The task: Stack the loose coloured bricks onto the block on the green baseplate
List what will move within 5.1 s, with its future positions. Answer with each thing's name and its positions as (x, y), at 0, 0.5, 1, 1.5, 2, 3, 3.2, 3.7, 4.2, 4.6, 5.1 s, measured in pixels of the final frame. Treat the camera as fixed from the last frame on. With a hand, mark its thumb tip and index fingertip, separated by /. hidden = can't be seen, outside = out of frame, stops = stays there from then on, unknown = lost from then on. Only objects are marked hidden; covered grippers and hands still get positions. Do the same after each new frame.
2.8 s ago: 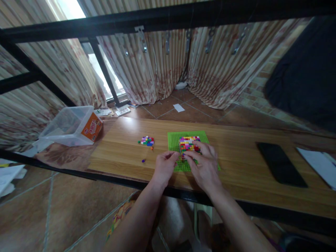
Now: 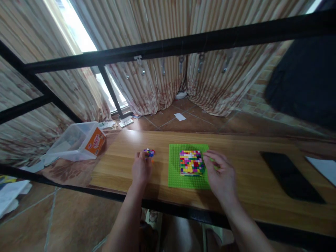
blue brick: hidden (168, 154) (178, 160) (174, 156) (179, 152) (185, 150) (186, 150) (183, 152) stops
left hand: (149, 157)/(150, 156) (169, 156)/(167, 159) (180, 160)/(180, 164) (176, 159)/(176, 161) (178, 154)/(177, 153) (184, 152)/(186, 152) (183, 152)/(188, 152) (178, 150)/(183, 151) (182, 148)/(180, 156) (181, 149)/(183, 155) (180, 149)/(184, 153)
right hand: (205, 158)/(202, 156) (195, 158)/(191, 154) (181, 159)/(179, 156) (190, 156)/(190, 152) (206, 149)/(206, 148) (200, 145)/(196, 144) (192, 148)/(187, 146) (188, 149)/(184, 152) (186, 149)/(183, 151) (186, 150)/(183, 152) (189, 149)/(186, 149)

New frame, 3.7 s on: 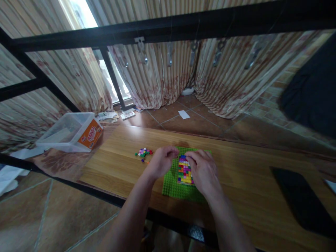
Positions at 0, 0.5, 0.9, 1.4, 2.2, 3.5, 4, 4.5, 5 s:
light purple brick: hidden hidden hidden hidden (197, 154) (187, 158) (187, 158) (183, 157) (183, 157)
left hand: (177, 155)/(182, 157) (181, 154)/(178, 163) (180, 154)/(182, 161) (180, 154)/(183, 159) (179, 154)/(184, 160) (180, 156)/(184, 164) (179, 156)/(184, 165) (164, 155)/(168, 158) (147, 152)/(141, 146)
right hand: (188, 156)/(183, 157) (186, 155)/(183, 156) (186, 156)/(183, 158) (189, 156)/(186, 155) (196, 155)/(194, 153) (186, 159)/(186, 156) (187, 159)/(187, 157) (187, 158)/(187, 156) (193, 153)/(191, 152)

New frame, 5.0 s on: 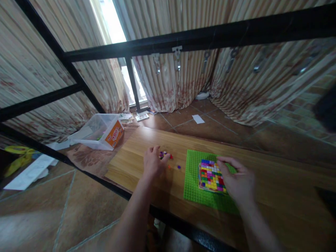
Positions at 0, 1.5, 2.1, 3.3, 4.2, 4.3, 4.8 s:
bunch of loose coloured bricks: (164, 155) (161, 161) (161, 161) (139, 163) (139, 164) (141, 163) (152, 167)
left hand: (167, 155)/(161, 148) (157, 151)/(160, 152) (153, 153)/(156, 153) (137, 156)/(137, 157) (137, 153)/(136, 155) (138, 154)/(137, 155) (149, 157)/(149, 157)
right hand: (221, 161)/(218, 160) (164, 156)/(168, 157) (165, 155)/(167, 159) (157, 166)/(157, 165) (158, 163)/(164, 165) (159, 163)/(164, 165) (166, 146)/(168, 155)

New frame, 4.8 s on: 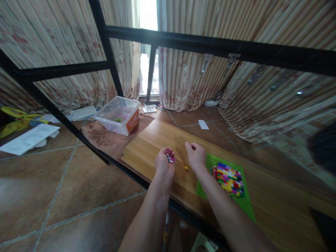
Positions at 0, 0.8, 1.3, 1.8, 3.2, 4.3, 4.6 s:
bunch of loose coloured bricks: (170, 159) (152, 152) (151, 150) (175, 156) (211, 168) (214, 164) (223, 166)
left hand: (167, 149)/(169, 149) (146, 140)/(149, 147) (146, 142)/(149, 140) (171, 145)/(176, 144) (212, 157)/(216, 160) (209, 153)/(216, 153) (220, 156)/(229, 157)
right hand: (185, 142)/(184, 151) (187, 160)/(186, 160) (169, 155)/(167, 154) (182, 150)/(176, 146) (231, 167)/(226, 164) (243, 171)/(238, 169) (229, 173)/(226, 171)

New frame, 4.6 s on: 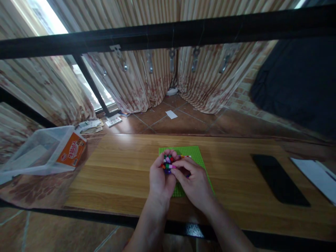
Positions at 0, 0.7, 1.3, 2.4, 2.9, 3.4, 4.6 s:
bunch of loose coloured bricks: (168, 164) (171, 166) (174, 167) hidden hidden hidden (164, 161)
pink brick: hidden hidden (184, 157) (169, 152) (173, 153) (183, 156) (186, 156)
left hand: (165, 153)/(169, 153) (184, 157)/(183, 164) (186, 161)/(188, 165) (172, 152)/(171, 161) (176, 153)/(174, 163) unknown
right hand: (173, 169)/(170, 168) (187, 156)/(186, 154) (187, 157)/(187, 165) (184, 156)/(183, 157) (184, 156)/(182, 158) (187, 155)/(183, 159) (187, 154)/(186, 157)

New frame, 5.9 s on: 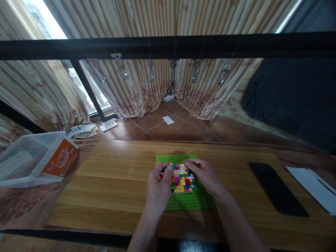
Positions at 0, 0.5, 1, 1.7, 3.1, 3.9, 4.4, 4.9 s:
bunch of loose coloured bricks: (162, 172) (164, 172) (169, 174) (170, 175) (162, 171) (174, 177) (168, 175) (163, 172)
white brick: hidden (173, 164) (181, 165) (182, 166) (185, 165) hidden hidden hidden
pale pink brick: hidden hidden hidden hidden (171, 162) (182, 168) (196, 163) (189, 165)
left hand: (174, 165)/(173, 171) (175, 165)/(174, 172) (181, 168)/(179, 175) (183, 168)/(183, 173) (174, 163)/(172, 172) (186, 171)/(186, 173) unknown
right hand: (184, 162)/(182, 165) (183, 162)/(182, 164) (187, 162)/(181, 166) (185, 165)/(184, 173) (186, 166)/(185, 166) (184, 167)/(180, 170) (197, 162)/(194, 162) (189, 165)/(187, 165)

